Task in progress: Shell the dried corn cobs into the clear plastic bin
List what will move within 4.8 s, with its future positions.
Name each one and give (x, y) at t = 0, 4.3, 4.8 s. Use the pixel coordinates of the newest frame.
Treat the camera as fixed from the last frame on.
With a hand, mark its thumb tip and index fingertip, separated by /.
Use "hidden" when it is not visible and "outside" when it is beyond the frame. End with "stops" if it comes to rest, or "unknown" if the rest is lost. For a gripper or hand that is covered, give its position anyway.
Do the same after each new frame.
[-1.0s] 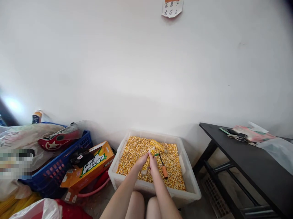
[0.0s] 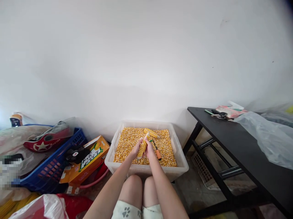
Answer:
partly shelled corn cob: (143, 147) (150, 145) (150, 145)
left hand: (142, 139)/(147, 146) (148, 144)/(148, 147) (147, 142)/(148, 147)
right hand: (146, 137)/(142, 141) (155, 136)/(153, 140) (156, 136)/(153, 141)

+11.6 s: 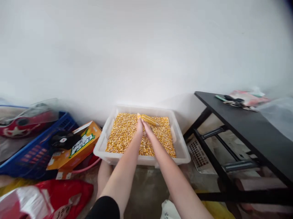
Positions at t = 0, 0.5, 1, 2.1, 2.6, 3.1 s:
partly shelled corn cob: (139, 119) (139, 123) (136, 123) (136, 125) (139, 128) (142, 125)
left hand: (140, 118)/(145, 119) (139, 120)/(142, 122) (134, 120)/(140, 121) (135, 121)/(141, 125) (137, 123)/(143, 127) (139, 125)/(142, 130)
right hand: (142, 121)/(140, 121) (142, 123)/(139, 123) (137, 125)/(135, 125) (136, 126)/(133, 123) (137, 124)/(137, 121) (139, 125)/(140, 122)

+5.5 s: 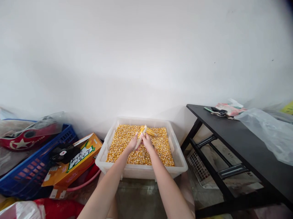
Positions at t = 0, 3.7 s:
left hand: (138, 133)/(142, 143) (143, 135)/(145, 136)

